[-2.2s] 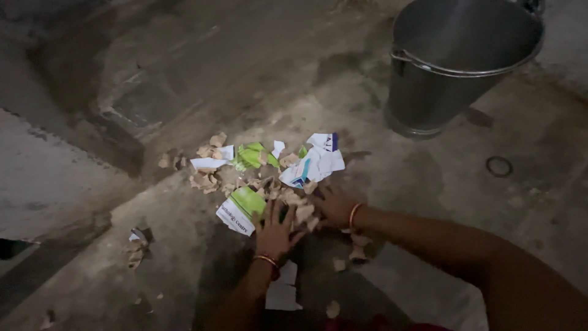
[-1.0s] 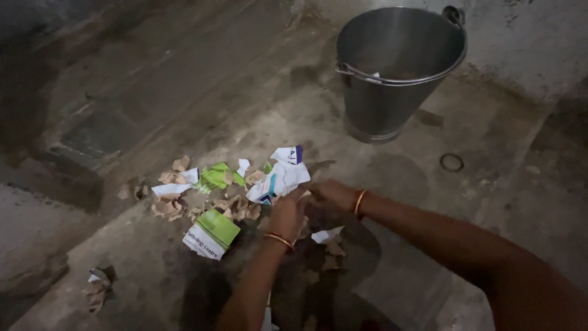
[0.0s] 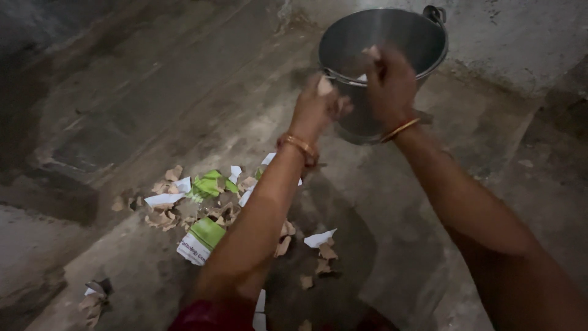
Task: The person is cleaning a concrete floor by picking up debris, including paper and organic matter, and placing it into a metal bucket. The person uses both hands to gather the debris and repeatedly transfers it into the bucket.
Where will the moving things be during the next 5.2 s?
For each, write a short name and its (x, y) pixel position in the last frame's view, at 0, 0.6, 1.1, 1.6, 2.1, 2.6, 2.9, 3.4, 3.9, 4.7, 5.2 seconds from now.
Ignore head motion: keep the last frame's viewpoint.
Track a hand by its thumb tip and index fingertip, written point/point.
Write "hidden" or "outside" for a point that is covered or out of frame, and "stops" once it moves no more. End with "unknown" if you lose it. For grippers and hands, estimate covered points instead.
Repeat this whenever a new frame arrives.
pointed white paper scrap: (320, 238) (320, 238) (320, 238) (320, 238) (308, 243) (292, 187) (294, 197) (309, 207) (303, 203) (272, 290) (272, 290)
handful of brown scraps: (286, 237) (286, 237) (272, 228) (265, 229) (281, 232) (281, 199) (276, 183) (289, 191) (294, 184) (299, 146) (363, 70)
left hand: (337, 90)/(327, 71) (344, 85)/(323, 59) (299, 252)/(299, 228) (278, 243)/(281, 227) (284, 228)/(280, 218) (277, 194)/(277, 192) (281, 187)/(283, 185) (298, 195)/(297, 190) (296, 189)/(292, 181) (299, 133)/(302, 138) (356, 58)/(347, 47)
right hand: (367, 58)/(372, 52) (361, 89)/(364, 69) (324, 177)/(316, 162) (318, 223)/(314, 209) (305, 236)/(294, 223) (300, 197)/(291, 189) (293, 188)/(290, 182) (298, 199)/(288, 179) (301, 189)/(295, 172) (315, 140)/(316, 132) (394, 42)/(397, 36)

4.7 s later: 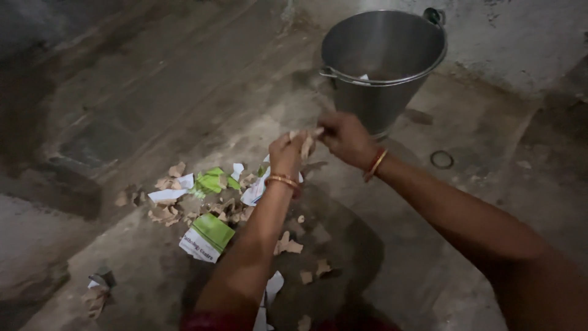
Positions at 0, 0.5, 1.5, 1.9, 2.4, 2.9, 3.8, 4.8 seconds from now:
handful of brown scraps: (306, 140) (366, 67) hidden hidden hidden hidden hidden hidden
handful of brown scraps: (288, 245) (288, 245) (298, 250) (282, 247) (288, 214) (295, 170) (318, 120) (372, 75)
left hand: (304, 129)/(307, 134) (361, 56)/(352, 46) (298, 266)/(304, 242) (281, 264)/(288, 254) (291, 213)/(284, 203) (301, 164)/(295, 161) (309, 111)/(310, 116) (364, 75)/(369, 67)
right hand: (320, 136)/(321, 128) (398, 40)/(401, 36) (350, 191)/(350, 183) (300, 267)/(287, 246) (299, 223)/(294, 210) (302, 172)/(311, 164) (316, 117)/(324, 115) (376, 68)/(378, 57)

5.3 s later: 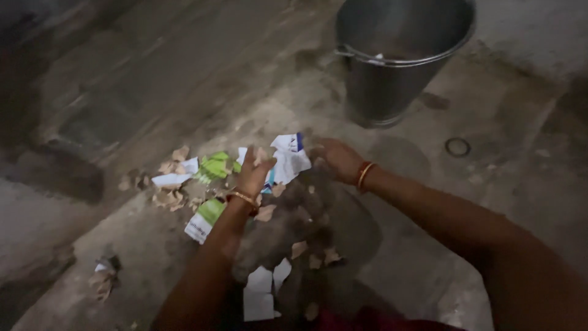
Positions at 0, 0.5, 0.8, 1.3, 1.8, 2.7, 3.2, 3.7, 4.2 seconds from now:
green and white printed card: (205, 220) (205, 220) (205, 220) (205, 220) (256, 203) (245, 201) stops
white paper with blue print: (288, 161) (278, 169) stops
pointed white paper scrap: (281, 273) (281, 273) (281, 273) (281, 273) (296, 252) (276, 170) (302, 143) (346, 75) outside
crumpled grey-white paper scrap: (104, 265) (104, 265) (99, 265) (131, 255) hidden hidden hidden hidden hidden
left hand: (274, 160)/(254, 147) (153, 257)/(121, 259) (142, 264)/(124, 263) (161, 257)/(131, 251) (255, 223)/(252, 215) (277, 166)/(280, 161) (313, 148)/(307, 135) (323, 80)/(330, 73) (350, 32)/(354, 29)
right hand: (319, 165)/(313, 155) (291, 231)/(281, 203) (278, 260)/(267, 228) (283, 264)/(268, 232) (308, 249)/(289, 240) (288, 169)/(276, 150) (313, 133)/(313, 129) (363, 70)/(360, 66) outside

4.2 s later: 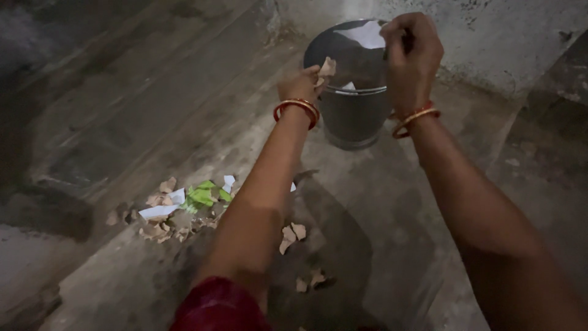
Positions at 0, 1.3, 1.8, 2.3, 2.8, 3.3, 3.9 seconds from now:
square white paper scrap: hidden hidden outside outside (225, 287) (241, 298) (241, 298)
angular white paper scrap: (250, 311) (250, 311) (251, 325) outside hidden hidden hidden
handful of brown scraps: (292, 236) (292, 236) (283, 295) outside (262, 247) (270, 157) (333, 72)
left hand: (317, 65)/(320, 63) (304, 303)/(303, 271) outside outside (272, 257)/(280, 241) (267, 148)/(268, 144) (331, 81)/(331, 71)
right hand: (393, 31)/(390, 35) (322, 200)/(323, 179) (304, 308)/(285, 283) outside (280, 246)/(270, 240) (277, 152)/(273, 144) (339, 76)/(333, 59)

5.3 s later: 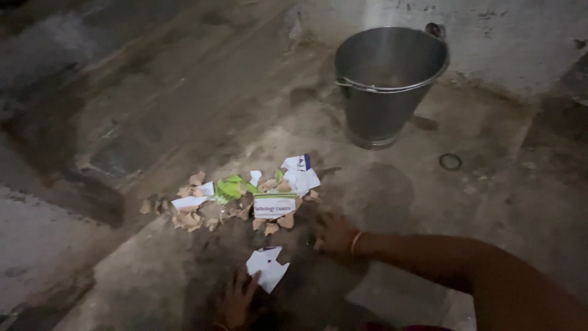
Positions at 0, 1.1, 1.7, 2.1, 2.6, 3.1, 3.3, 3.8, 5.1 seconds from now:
square white paper scrap: (269, 273) (269, 273) (294, 221) (297, 209) (299, 206) (297, 211) (296, 203) hidden (295, 215)
angular white paper scrap: (264, 257) (264, 257) (307, 245) (324, 261) stops
handful of brown scraps: (273, 224) (260, 221) (287, 227) (295, 218) (305, 218) (304, 229) (326, 186) (391, 57) hidden
left hand: (266, 310)/(258, 274) (261, 231)/(236, 212) (301, 258)/(294, 240) (303, 229)/(300, 226) (302, 213)/(300, 212) (306, 228)/(305, 225) (308, 214)/(305, 215) (361, 82)/(358, 75) (223, 230)/(202, 221)
right hand: (317, 251)/(307, 227) (310, 195)/(307, 181) (315, 232)/(313, 229) (309, 235)/(302, 224) (307, 223)/(313, 217) (308, 233)/(307, 228) (305, 206)/(305, 199) (376, 71)/(376, 60) (318, 244)/(307, 228)

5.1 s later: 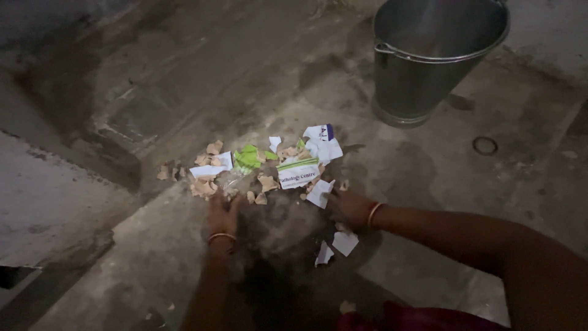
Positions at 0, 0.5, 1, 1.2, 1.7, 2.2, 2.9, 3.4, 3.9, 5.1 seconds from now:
square white paper scrap: (320, 193) (323, 205) (326, 198) hidden hidden hidden (407, 33) hidden hidden hidden
angular white paper scrap: (345, 243) (334, 240) (337, 225) (335, 219) (329, 204) (325, 184) stops
handful of brown scraps: (262, 189) (314, 195) (318, 192) (324, 194) (329, 196) (336, 199) (336, 199) (336, 199) (336, 199) (323, 194)
left hand: (241, 200)/(220, 190) (310, 224)/(314, 216) (324, 209)/(323, 204) (326, 195)/(319, 184) (321, 187)/(322, 189) (316, 153)/(316, 156) (421, 51)/(403, 21) (330, 166)/(330, 151) (326, 236)/(317, 205) (319, 198)/(319, 193)
right hand: (337, 223)/(326, 205) (336, 247)/(319, 222) (333, 214)/(329, 206) (332, 196)/(328, 190) (327, 194)/(332, 184) (330, 134)/(335, 136) (440, 38)/(456, 2) (429, 55)/(424, 22) (345, 192)/(340, 172) (335, 197)/(328, 192)

